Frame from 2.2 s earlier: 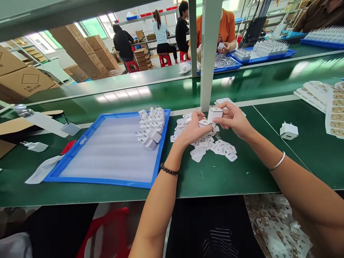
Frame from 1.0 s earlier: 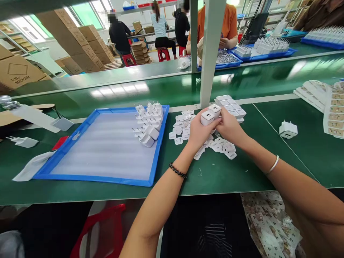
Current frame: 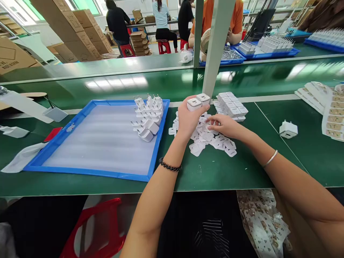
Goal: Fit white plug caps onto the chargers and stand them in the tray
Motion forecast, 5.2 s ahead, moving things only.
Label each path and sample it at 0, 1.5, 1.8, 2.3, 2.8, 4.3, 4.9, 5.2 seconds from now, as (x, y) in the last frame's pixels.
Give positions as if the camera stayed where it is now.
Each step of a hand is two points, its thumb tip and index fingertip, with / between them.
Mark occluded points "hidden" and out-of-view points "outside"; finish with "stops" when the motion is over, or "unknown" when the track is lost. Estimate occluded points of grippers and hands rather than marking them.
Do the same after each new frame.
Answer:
white USB charger: (193, 105) (205, 108) (207, 109) stops
white USB charger: (203, 100) (217, 102) (219, 105) (219, 108) stops
white plug cap: hidden (229, 101) (225, 104) (223, 108) stops
left hand: (209, 105)/(202, 100) (226, 112)/(220, 98) (229, 116)/(224, 99) (227, 115)/(224, 104) (227, 115)/(224, 104) (228, 117)/(226, 106) stops
right hand: (206, 127)/(205, 125) (230, 100)/(234, 102) (225, 108)/(232, 107) (221, 110)/(228, 112) (220, 112)/(233, 107) (220, 110)/(231, 109) (220, 109)/(230, 107) (217, 115)/(228, 105)

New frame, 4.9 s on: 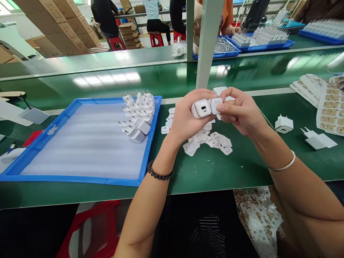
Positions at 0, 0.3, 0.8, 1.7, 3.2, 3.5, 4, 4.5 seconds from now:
white USB charger: (201, 108) (200, 108) (203, 110) (200, 108) (191, 104) (191, 104) (199, 108) (203, 113)
white USB charger: (214, 106) (214, 105) (219, 108) (217, 106) (205, 100) (205, 101) (211, 103) hidden
white plug cap: (217, 105) (216, 104) (220, 107) (218, 105) (205, 98) (205, 98) (211, 103) hidden
white plug cap: hidden hidden hidden hidden (213, 122) (216, 108) (219, 103) (208, 112)
left hand: (223, 115)/(220, 103) (225, 114)/(219, 102) (231, 120)/(226, 105) (228, 117)/(220, 101) (212, 109)/(203, 98) (211, 110)/(204, 98) (213, 110)/(211, 99) (220, 113)/(217, 106)
right hand: (214, 107)/(224, 104) (210, 113)/(222, 102) (222, 100)/(229, 103) (217, 109)/(227, 100) (210, 127)/(216, 123) (215, 108)/(222, 111) (219, 97)/(221, 105) (208, 110)/(216, 110)

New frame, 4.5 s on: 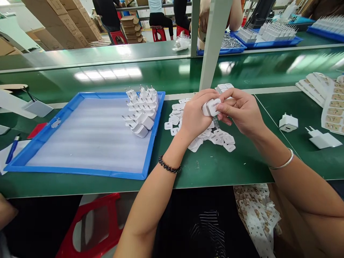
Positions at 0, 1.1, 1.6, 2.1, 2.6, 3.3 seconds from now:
white USB charger: (208, 109) (210, 112) (210, 113) (209, 112) (212, 110) (216, 115)
white USB charger: hidden hidden hidden hidden (230, 108) (228, 115)
white plug cap: (214, 107) (215, 110) (215, 111) (213, 110) (214, 109) (219, 114)
left hand: (225, 109)/(222, 102) (226, 113)/(225, 102) (226, 114)/(225, 103) (227, 112)/(225, 104) (232, 112)/(234, 103) (230, 114)/(233, 108)
right hand: (214, 105)/(221, 106) (212, 110)/(227, 102) (210, 110)/(228, 103) (209, 111)/(228, 102) (218, 106)/(211, 95) (217, 99)/(216, 103)

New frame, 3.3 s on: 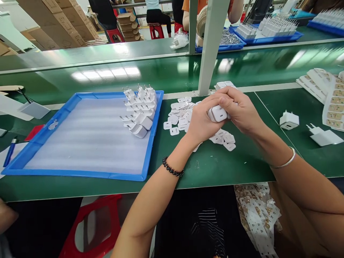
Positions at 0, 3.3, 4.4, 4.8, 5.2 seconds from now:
white USB charger: (289, 120) (289, 120) (257, 97) (239, 108) (222, 118)
white USB charger: (326, 138) (309, 129) hidden hidden (224, 119)
left hand: (230, 113)/(233, 107) (201, 101)/(201, 94) (219, 120)/(222, 113) (217, 124)/(232, 100) (218, 122)/(225, 109)
right hand: (216, 98)/(215, 102) (297, 132)/(311, 120) (244, 104)/(247, 92) (212, 120)/(205, 111) (218, 110)/(213, 106)

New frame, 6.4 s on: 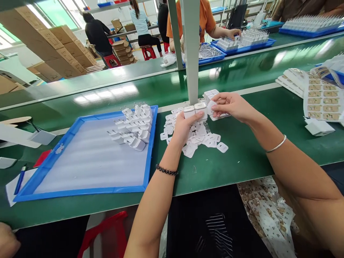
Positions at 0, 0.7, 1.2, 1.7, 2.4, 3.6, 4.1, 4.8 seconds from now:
white USB charger: (189, 112) (199, 114) (196, 113) (196, 113) (198, 114) (198, 114) (197, 113) (193, 111)
white USB charger: (200, 108) (212, 110) (207, 107) (207, 108) (209, 110) (212, 113) (211, 110) (208, 108)
white plug cap: (213, 107) (223, 89) (214, 106) (213, 108) (212, 110) (212, 113) (211, 109) (208, 107)
left hand: (205, 112)/(201, 109) (217, 117)/(208, 107) (215, 114)/(206, 105) (216, 115)/(207, 105) (218, 120)/(210, 107) (217, 122)/(208, 110) (217, 120)/(207, 108) (214, 118)/(205, 105)
right hand: (209, 110)/(211, 105) (218, 94)/(225, 92) (212, 104)/(215, 104) (212, 106)/(213, 103) (209, 109)/(213, 105) (209, 113)/(215, 109) (206, 117)/(215, 102) (211, 113)/(211, 98)

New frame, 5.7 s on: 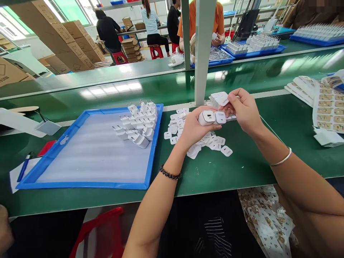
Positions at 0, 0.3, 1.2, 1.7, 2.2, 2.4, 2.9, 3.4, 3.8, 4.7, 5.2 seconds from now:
white USB charger: (207, 118) (204, 115) (210, 121) (202, 116) (203, 118) (203, 119) (205, 121) (205, 119) (207, 118) (214, 121) (213, 122)
white USB charger: (220, 118) (216, 113) (222, 122) (214, 117) hidden hidden hidden hidden (221, 117) (231, 122) (231, 121)
white plug cap: (221, 117) (216, 113) (223, 122) hidden hidden hidden hidden hidden (222, 117) (231, 122) (232, 121)
white plug cap: (223, 100) (222, 103) (223, 100) (217, 112) (208, 117) (209, 118) (210, 120) (210, 119) (210, 118) (216, 120) (216, 122)
left hand: (224, 128)/(217, 113) (220, 123)/(213, 111) (222, 131)/(219, 119) (216, 125)/(213, 113) (218, 121)/(215, 115) (218, 121)/(216, 115) (218, 120)/(217, 117) (221, 120)/(218, 115) (226, 121)/(220, 114) (234, 128)/(230, 114) (233, 128)/(230, 116)
right hand: (223, 93)/(229, 101) (222, 99)/(227, 97) (221, 98)/(226, 103) (215, 114)/(221, 117) (206, 119)/(219, 125) (206, 120)/(218, 125) (205, 121)/(220, 126) (205, 122)/(224, 127) (204, 128)/(207, 104) (222, 108)/(209, 108) (214, 112)/(214, 111)

